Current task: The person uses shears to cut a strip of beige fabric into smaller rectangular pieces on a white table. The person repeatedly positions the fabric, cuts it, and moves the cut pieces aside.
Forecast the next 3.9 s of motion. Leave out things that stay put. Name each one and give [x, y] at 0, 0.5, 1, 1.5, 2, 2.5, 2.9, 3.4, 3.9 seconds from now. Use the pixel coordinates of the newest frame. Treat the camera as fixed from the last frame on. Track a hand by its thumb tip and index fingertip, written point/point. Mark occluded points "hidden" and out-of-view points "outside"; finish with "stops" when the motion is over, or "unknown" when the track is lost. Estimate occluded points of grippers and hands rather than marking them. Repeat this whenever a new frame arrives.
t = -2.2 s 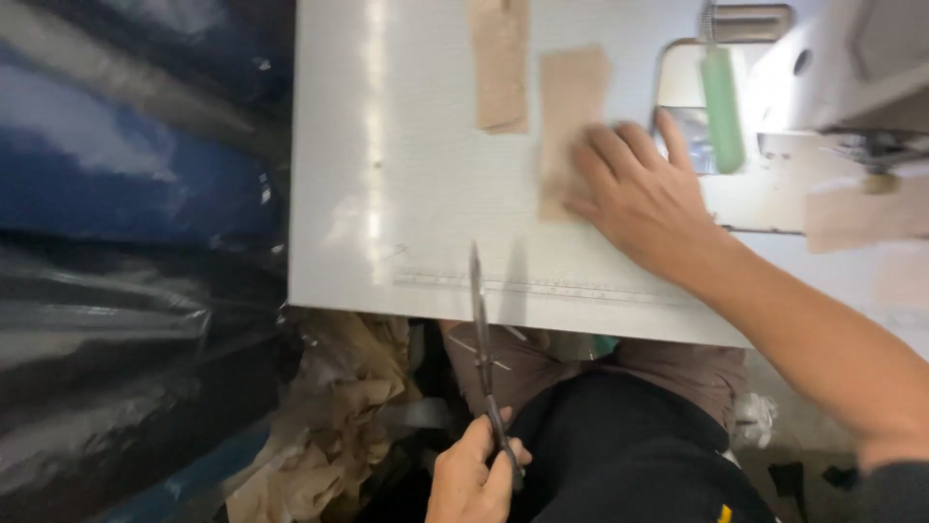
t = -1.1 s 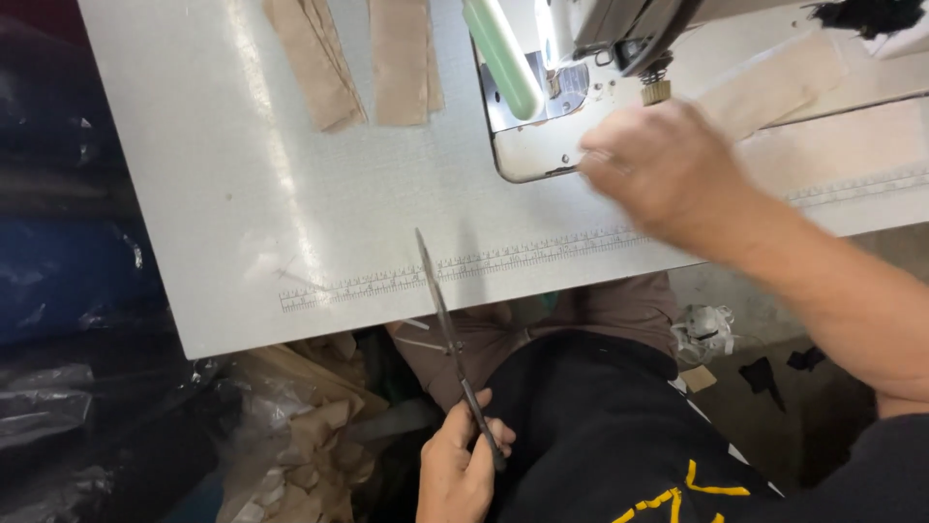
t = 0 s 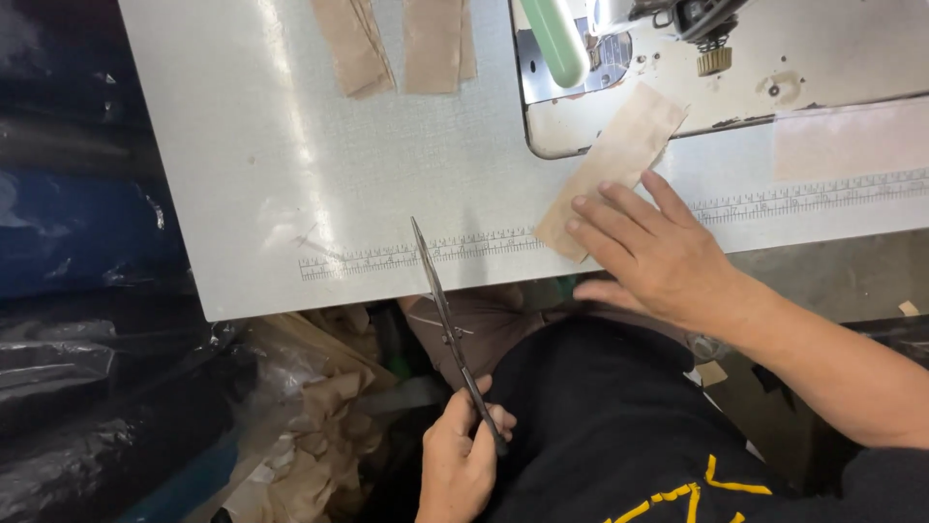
large metal shears: [453, 334] [434, 338] [435, 368] [449, 385] [474, 360] [474, 361] [472, 354] [471, 348] [470, 333]
beige fabric strip: [610, 171] [497, 231] [477, 172] [473, 178] [477, 179] [474, 183] [468, 186] [464, 196] [464, 204]
left hand: [490, 414]/[493, 381] [472, 421]/[475, 382] [454, 450]/[434, 454] [458, 462]/[438, 462] [492, 448]/[471, 463] [489, 447]/[497, 426] [490, 443]/[491, 449] [488, 439]/[489, 449] [490, 426]/[496, 435]
right hand: [570, 284]/[574, 230] [503, 152]/[498, 168] [518, 215]/[504, 142] [498, 248]/[497, 155] [497, 256]/[500, 162] [498, 260]/[497, 165] [495, 246]/[494, 151] [488, 252]/[487, 154] [490, 262]/[488, 163]

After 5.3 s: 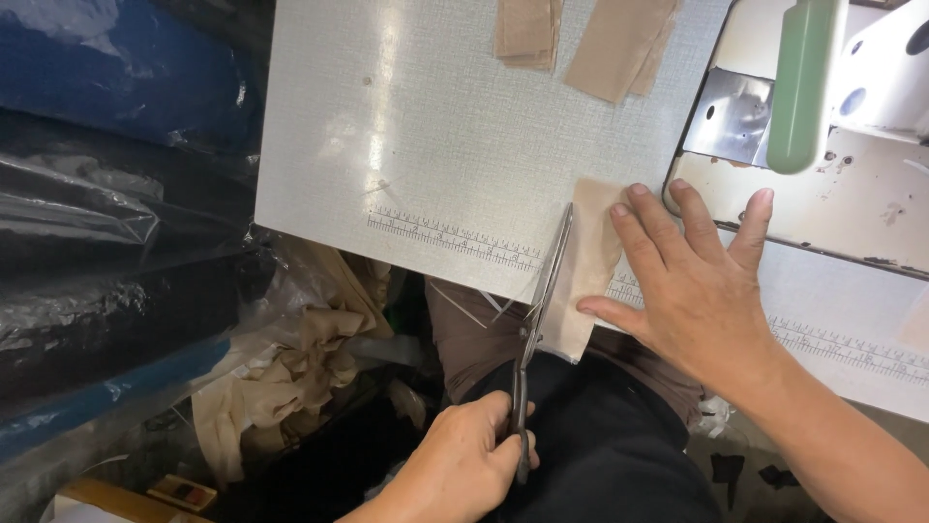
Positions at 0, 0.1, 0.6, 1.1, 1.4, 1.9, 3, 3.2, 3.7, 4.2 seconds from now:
large metal shears: [533, 328] [535, 321] [536, 312] [376, 331] [392, 319] [429, 321] [461, 354] [462, 350] [471, 341] [461, 358]
beige fabric strip: [586, 269] [586, 272] [581, 277] [592, 277] [612, 195] outside [608, 90] stops
beige fabric strip: [917, 320] [917, 320] [917, 320] [917, 320] [917, 320] [917, 320] [600, 234] [600, 240] [602, 225] [599, 228]
left hand: [524, 435]/[536, 420] [526, 428]/[536, 423] [531, 416]/[542, 407] [428, 379]/[431, 361] [440, 391]/[441, 359] [467, 408]/[470, 368] [476, 447]/[488, 403] [475, 446]/[483, 403] [469, 439]/[481, 398] [456, 446]/[442, 451]
right hand: [574, 304]/[624, 212] [573, 308]/[622, 216] [569, 319]/[615, 223] [610, 247]/[637, 197] [647, 155]/[640, 132] outside [594, 326]/[588, 310] [611, 269]/[612, 251] [637, 282]/[650, 290] [595, 287]/[623, 231]

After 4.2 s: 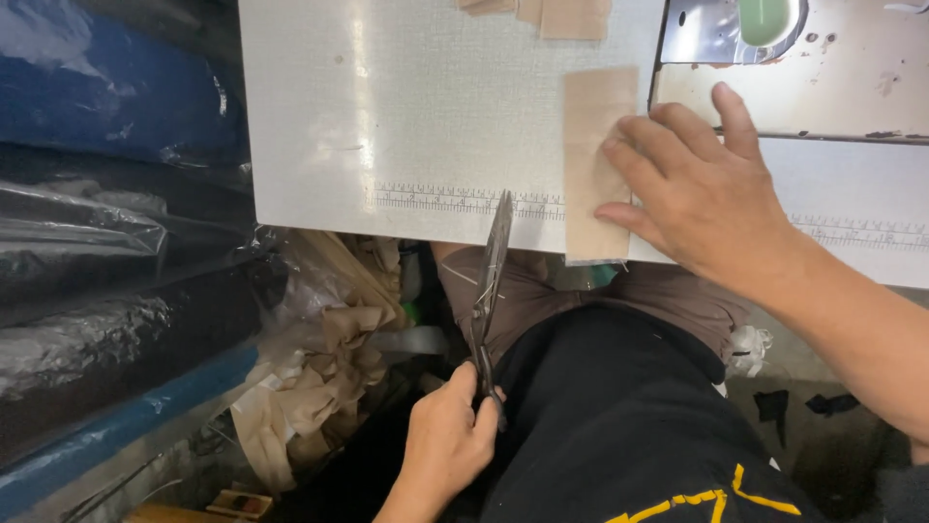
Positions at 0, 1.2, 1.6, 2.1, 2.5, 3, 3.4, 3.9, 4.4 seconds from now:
large metal shears: [482, 312] [540, 308] [537, 312] [534, 308] [535, 298] [537, 292] [538, 278] [542, 267] [544, 256]
beige fabric strip: [597, 164] [613, 147] [611, 148] [608, 154] [605, 161] [604, 168] [599, 172] [597, 181] [596, 184]
left hand: [492, 397]/[480, 404] [542, 419]/[531, 422] [541, 423]/[550, 412] [547, 418]/[533, 432] [549, 409]/[552, 424] [552, 406]/[556, 420] [559, 395]/[543, 410] [560, 387]/[559, 400] [564, 375]/[569, 386]
right hand: [600, 210]/[618, 143] [596, 214]/[629, 111] [591, 211]/[631, 112] [594, 219]/[627, 116] [594, 225]/[626, 123] [592, 235]/[622, 130] [595, 225]/[617, 116] [595, 236]/[617, 125] [592, 242]/[618, 134]

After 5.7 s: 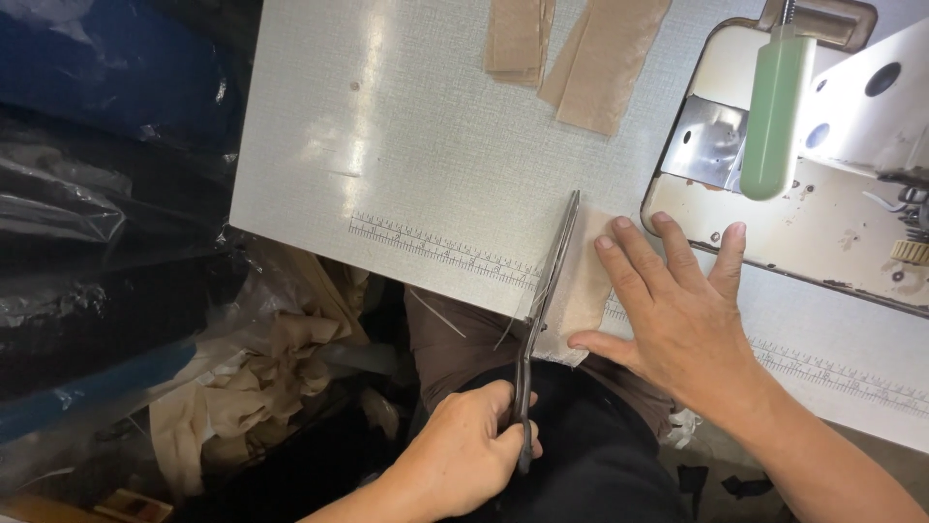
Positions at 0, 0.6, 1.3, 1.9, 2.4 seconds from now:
large metal shears: [534, 323] [409, 386] [203, 487] [353, 183] [351, 190]
beige fabric strip: [579, 286] [594, 256] [598, 289] [617, 268] [632, 306]
left hand: [526, 425]/[538, 415] [447, 474]/[482, 417] [322, 507]/[342, 440] [354, 253]/[339, 244] [599, 373]/[601, 357]
right hand: [565, 342]/[607, 241] [541, 331]/[564, 252] [299, 375]/[282, 335] [643, 203]/[664, 196] [646, 200]/[653, 208]

